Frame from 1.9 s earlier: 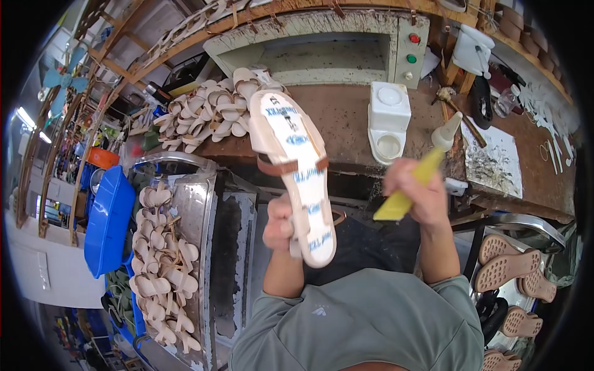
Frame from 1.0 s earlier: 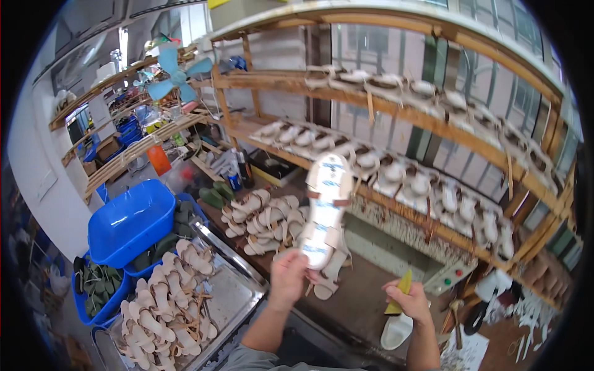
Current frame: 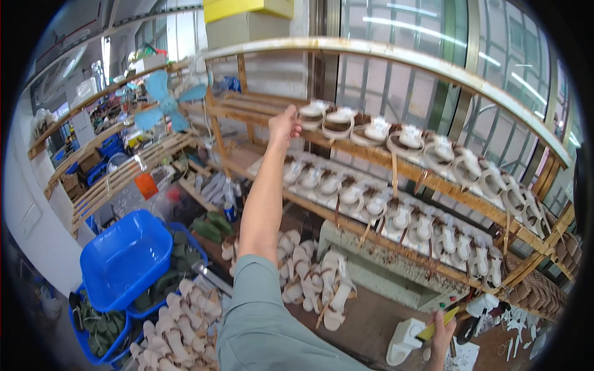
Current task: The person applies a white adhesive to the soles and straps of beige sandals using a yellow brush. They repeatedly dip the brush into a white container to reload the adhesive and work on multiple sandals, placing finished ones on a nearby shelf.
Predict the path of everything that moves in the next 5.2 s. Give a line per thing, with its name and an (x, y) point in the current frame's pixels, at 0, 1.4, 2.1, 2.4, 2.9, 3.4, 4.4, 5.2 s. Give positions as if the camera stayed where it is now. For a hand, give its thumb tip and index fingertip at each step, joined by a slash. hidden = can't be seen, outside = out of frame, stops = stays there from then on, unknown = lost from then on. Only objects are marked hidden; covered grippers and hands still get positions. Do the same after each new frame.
beige sandal with brown strap: hidden (178, 343) outside outside outside outside outside outside
yellow brush: (437, 325) (400, 358) outside outside (385, 370) (410, 362) outside outside
left hand: (293, 107)/(296, 116) (196, 347)/(186, 347) outside outside outside (353, 367)/(363, 367) outside outside
right hand: (443, 311)/(434, 315) (404, 358)/(398, 357) outside outside outside/(385, 363) (406, 362)/(406, 360) outside outside

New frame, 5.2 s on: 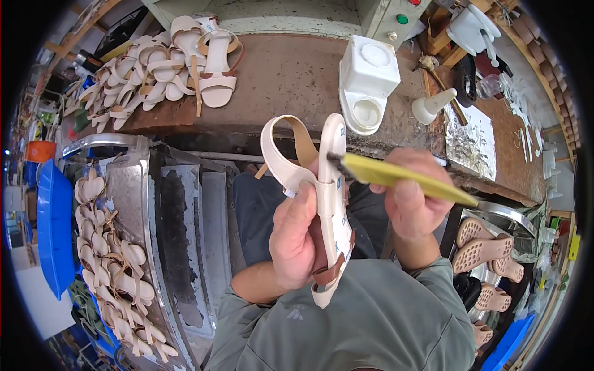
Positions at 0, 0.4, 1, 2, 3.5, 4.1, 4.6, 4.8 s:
beige sandal with brown strap: (330, 211) (327, 212) (336, 218) (334, 229) (314, 222) (308, 239) (241, 190) (235, 158)
yellow brush: (401, 179) (378, 238) (393, 262) (408, 243) (391, 239) (386, 223) (414, 196) (349, 201)
left hand: (296, 183)/(329, 159) (293, 183)/(324, 153) (295, 184)/(333, 165) (292, 198)/(330, 167) (261, 203)/(282, 157) (261, 218)/(308, 185) (185, 179)/(210, 134) (171, 165)/(188, 114)
right hand: (391, 184)/(391, 169) (361, 242)/(374, 229) (376, 266)/(387, 253) (399, 252)/(398, 237) (389, 252)/(378, 235) (375, 227)/(373, 211) (420, 181)/(409, 178) (335, 197)/(328, 209)

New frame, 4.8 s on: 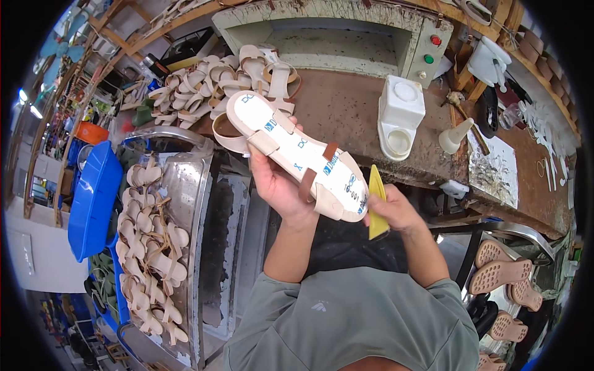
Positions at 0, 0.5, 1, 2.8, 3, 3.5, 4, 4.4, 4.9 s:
beige sandal with brown strap: (295, 156) (315, 167) (328, 143) (299, 224) (299, 218) (297, 202) (302, 166) (325, 151) (341, 163)
yellow brush: (377, 202) (417, 172) (410, 146) (413, 248) (416, 235) (437, 239) (414, 147) (424, 147) (416, 193)
left hand: (251, 150)/(267, 119) (305, 185)/(317, 171) (322, 144)/(324, 144) (347, 244)/(353, 223) (354, 244)/(358, 220) (344, 229)/(348, 213) (340, 197)/(335, 186) (348, 183)/(345, 180) (356, 210)/(362, 210)
right hand: (366, 197)/(360, 209) (408, 156)/(400, 172) (405, 147)/(405, 143) (404, 277)/(405, 258) (423, 275)/(422, 252) (428, 249)/(427, 229) (407, 145)/(408, 145) (424, 142)/(419, 143) (409, 202)/(409, 188)

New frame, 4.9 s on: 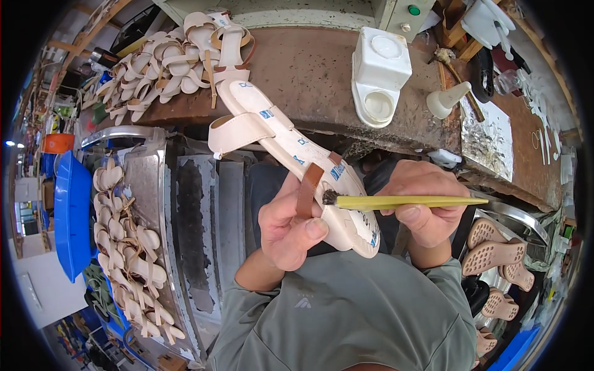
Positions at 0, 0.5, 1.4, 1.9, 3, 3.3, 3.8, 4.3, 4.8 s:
beige sandal with brown strap: (297, 156) (301, 193) (246, 199) (274, 200) (250, 193) (238, 196) (226, 210) (211, 220) (237, 200)
yellow brush: (404, 201) (409, 274) (399, 297) (403, 237) (387, 207) (346, 232) (361, 286) (372, 283) (439, 236)
left hand: (320, 223)/(331, 217) (308, 256)/(328, 218) (287, 258)/(287, 223) (320, 286)/(314, 273) (301, 274)/(292, 268) (279, 278)/(280, 260) (266, 275)/(272, 256) (239, 260)/(245, 236) (218, 226)/(234, 189)
right hand: (394, 214)/(395, 193) (395, 288)/(402, 266) (383, 321)/(389, 302) (407, 247)/(397, 226) (380, 222)/(374, 198) (350, 246)/(346, 227) (348, 302)/(348, 285) (361, 305)/(365, 279) (460, 244)/(447, 231)

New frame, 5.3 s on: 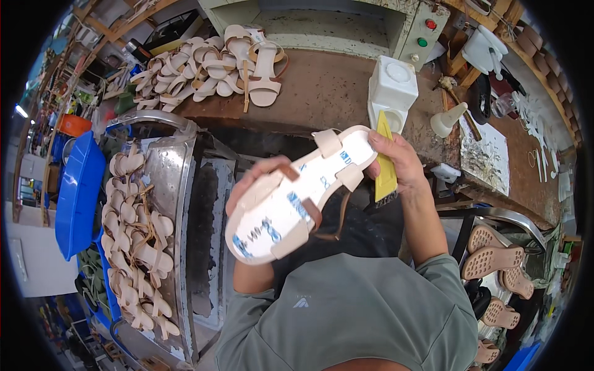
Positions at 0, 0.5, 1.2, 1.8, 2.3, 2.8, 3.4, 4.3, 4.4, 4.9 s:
beige sandal with brown strap: (304, 190) (286, 159) (343, 158) (353, 168) (356, 185) (361, 186) (351, 189) (328, 206) (326, 206) (314, 201)
yellow brush: (384, 160) (417, 147) (407, 133) (391, 172) (418, 243) (431, 249) (427, 220) (396, 298) (405, 282) (395, 263)
left hand: (266, 187)/(270, 170) (263, 193)/(261, 180) (341, 177)/(347, 164) (361, 196)/(372, 176) (365, 214)/(366, 186) (343, 216)/(335, 181) (334, 219)/(329, 196) (330, 232)/(336, 212) (330, 231)/(337, 212) (335, 226)/(337, 198)
right hand: (374, 132)/(363, 149) (427, 125)/(408, 137) (400, 130)/(399, 128) (388, 181)/(387, 167) (407, 256)/(408, 236) (419, 267)/(421, 248) (423, 238)/(428, 222) (387, 301)/(386, 283) (392, 296)/(400, 278) (379, 278)/(376, 259)

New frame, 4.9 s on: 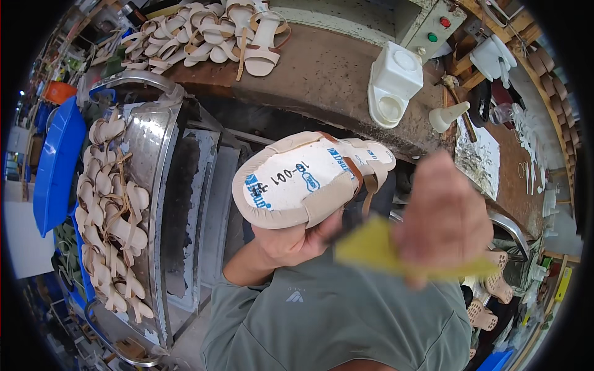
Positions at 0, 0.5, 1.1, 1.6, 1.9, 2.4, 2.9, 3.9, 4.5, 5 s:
beige sandal with brown strap: (317, 176) (318, 166) (307, 146) (295, 94) (297, 93) (307, 97) (332, 107) (363, 121) (364, 127) (365, 126)
yellow brush: (410, 254) (488, 205) (406, 177) (387, 162) (382, 157) (420, 121) (408, 121) (419, 164) (428, 204) (430, 236)
left hand: (337, 207)/(346, 175) (326, 195)/(322, 170) (285, 175)/(286, 151) (349, 149)/(337, 97) (335, 138)/(335, 110) (304, 116)/(317, 121) (326, 127)/(335, 142) (364, 181)/(364, 197) (360, 201)/(355, 210) (360, 199)/(355, 211)
right hand: (389, 270)/(393, 248) (517, 187)/(503, 185) (400, 167)/(387, 174) (378, 142)/(369, 151) (371, 137)/(363, 146) (415, 117)/(411, 115) (401, 119)/(399, 120) (403, 167)/(414, 153) (415, 209)/(421, 197) (421, 241)/(422, 231)

